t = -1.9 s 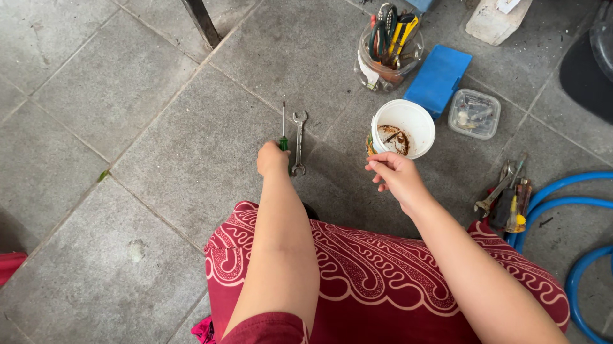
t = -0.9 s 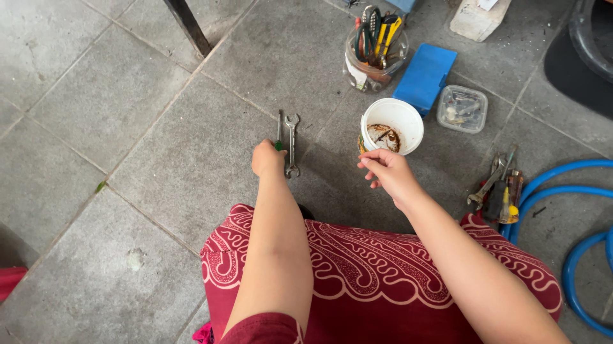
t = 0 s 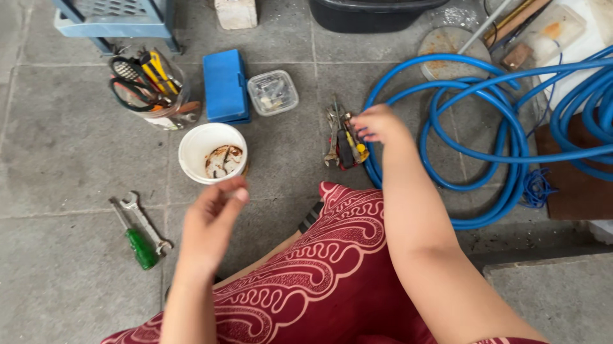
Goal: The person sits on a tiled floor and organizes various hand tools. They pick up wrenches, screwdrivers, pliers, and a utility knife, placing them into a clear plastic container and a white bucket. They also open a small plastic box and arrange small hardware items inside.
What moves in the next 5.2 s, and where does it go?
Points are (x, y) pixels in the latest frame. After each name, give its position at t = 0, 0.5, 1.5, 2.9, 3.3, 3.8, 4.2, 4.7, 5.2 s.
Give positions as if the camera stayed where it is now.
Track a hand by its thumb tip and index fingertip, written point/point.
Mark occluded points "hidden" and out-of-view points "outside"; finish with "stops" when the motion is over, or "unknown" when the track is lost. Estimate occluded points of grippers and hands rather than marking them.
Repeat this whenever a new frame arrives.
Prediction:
black-handled screwdriver: (342, 137) (343, 135) (343, 119) (178, 172) (156, 177) (109, 242) (104, 264) (111, 260) (101, 253)
left hand: (242, 196)/(241, 185) (245, 204)/(246, 196) (252, 204)/(250, 196) (198, 193)/(198, 180) (183, 193)/(179, 186) (138, 245)/(127, 256) (125, 269)/(114, 275) (127, 264)/(109, 276) (131, 200)/(112, 197)
right hand: (352, 120)/(356, 121) (345, 152)/(355, 148) (343, 154)/(352, 145) (226, 188)/(212, 191) (214, 186)/(196, 192) (205, 190)/(194, 196) (201, 187)/(193, 198) (205, 171)/(195, 184) (340, 85)/(339, 86)

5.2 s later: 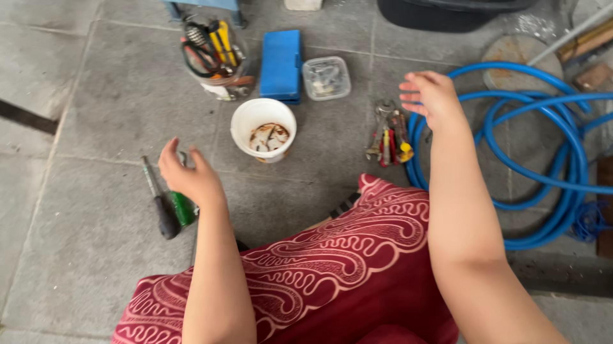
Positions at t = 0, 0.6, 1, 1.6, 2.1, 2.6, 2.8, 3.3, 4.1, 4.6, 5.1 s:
utility knife with yellow end: (401, 137) (398, 133) (397, 135) (397, 120) (303, 106) (164, 124) (146, 178) (143, 201) (122, 202) stops
left hand: (192, 150)/(177, 142) (316, 141)/(313, 137) (313, 159)/(311, 157) (313, 156)/(312, 152) (308, 151)/(299, 126) (176, 160)/(167, 146) (159, 196)/(149, 191) (150, 216)/(147, 214) (186, 147)/(183, 142) (325, 150)/(323, 147) (318, 159)/(317, 156)
right hand: (410, 76)/(407, 77) (398, 135)/(406, 135) (391, 147)/(410, 139) (387, 128)/(392, 129) (311, 131)/(311, 118) (272, 162)/(269, 151) (276, 163)/(274, 155) (282, 157)/(280, 150) (382, 111)/(384, 110) (370, 144)/(377, 146) (376, 139)/(380, 139)

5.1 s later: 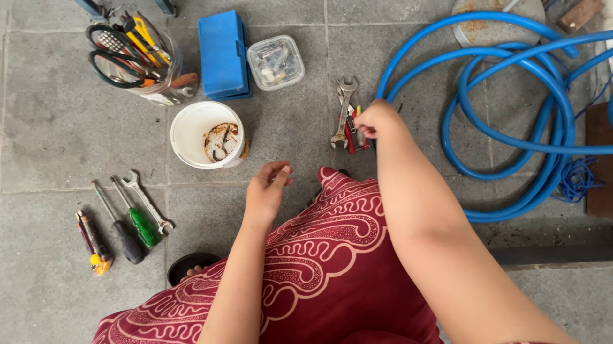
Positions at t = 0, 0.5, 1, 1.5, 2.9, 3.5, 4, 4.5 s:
small yellow tester screwdriver: (359, 123) (271, 139) (106, 173) (115, 223) (113, 238) stops
large open-ended wrench: (343, 113) (343, 113) (343, 113) (343, 113) (346, 111) (347, 107) (297, 54) (163, 167)
left hand: (286, 169)/(287, 163) (282, 170)/(270, 145) (132, 192)/(113, 185) (117, 238)/(118, 236) (226, 187)/(229, 178) (225, 192)/(223, 183) (226, 186)/(227, 172) (176, 183)/(178, 172)
right hand: (355, 128)/(359, 127) (283, 154)/(277, 156) (194, 205)/(195, 200) (201, 200)/(202, 194) (337, 129)/(348, 130) (340, 120)/(350, 120) (298, 81)/(293, 79) (195, 195)/(186, 192)

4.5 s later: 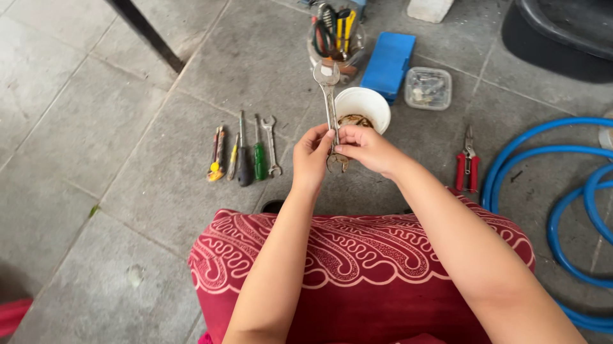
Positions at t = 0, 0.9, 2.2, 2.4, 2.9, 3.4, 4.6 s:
large open-ended wrench: (331, 115) (291, 153) (290, 143) stops
red-handled shears: (468, 158) (468, 158) (473, 155) (477, 148) (411, 61) (306, 103) (203, 143)
left hand: (331, 132)/(333, 125) (292, 159)/(287, 159) (333, 141)/(327, 137) (333, 140)/(327, 136) (334, 126)/(334, 121) (307, 133)/(306, 120) (199, 161)/(201, 159)
right hand: (337, 149)/(330, 144) (460, 101)/(459, 99) (455, 175)/(471, 169) (457, 160)/(468, 160) (414, 95)/(409, 97) (326, 137)/(313, 135) (348, 136)/(347, 122)

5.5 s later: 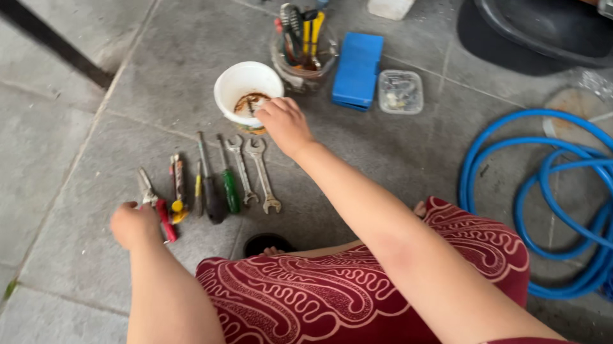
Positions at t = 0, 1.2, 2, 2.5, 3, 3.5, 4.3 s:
small clear plastic hardware box: (400, 93) (399, 90) (329, 167) (318, 161) (314, 163) (317, 154) (317, 153)
clear plastic box lid: (400, 91) (399, 87) (327, 156) (317, 150) (313, 152) (318, 146) (318, 145)
left hand: (145, 205)/(135, 206) (336, 181)/(325, 164) (322, 153)/(308, 153) (307, 148)/(301, 147) (303, 150)/(302, 152) (340, 168)/(295, 145) (341, 169)/(298, 145)
right hand: (264, 122)/(257, 115) (377, 110)/(419, 86) (347, 165)/(336, 154) (334, 158)/(328, 146) (328, 156)/(322, 148) (337, 150)/(331, 142) (343, 145)/(334, 141)

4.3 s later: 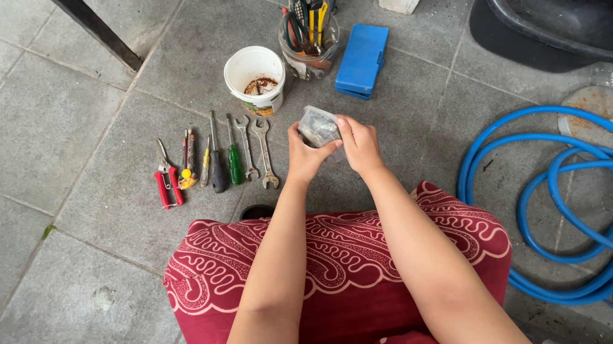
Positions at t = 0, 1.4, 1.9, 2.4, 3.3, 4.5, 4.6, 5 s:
small clear plastic hardware box: (319, 129) (305, 129) (306, 130) (305, 124) (307, 128) (304, 126) (302, 128) (310, 127)
clear plastic box lid: (321, 121) (307, 120) (308, 121) (306, 117) (305, 120) (306, 116) (302, 118) (314, 110)
left hand: (339, 143)/(302, 121) (285, 123)/(310, 118) (271, 118)/(313, 121) (305, 116)/(299, 122) (296, 117)/(310, 126) (288, 117)/(306, 123) (291, 118)/(306, 124) (295, 124)/(312, 122)
right hand: (341, 120)/(335, 117) (316, 141)/(319, 123) (310, 154)/(315, 122) (322, 134)/(321, 117) (326, 126)/(320, 119) (322, 132)/(321, 122) (319, 134)/(319, 123) (338, 123)/(334, 115)

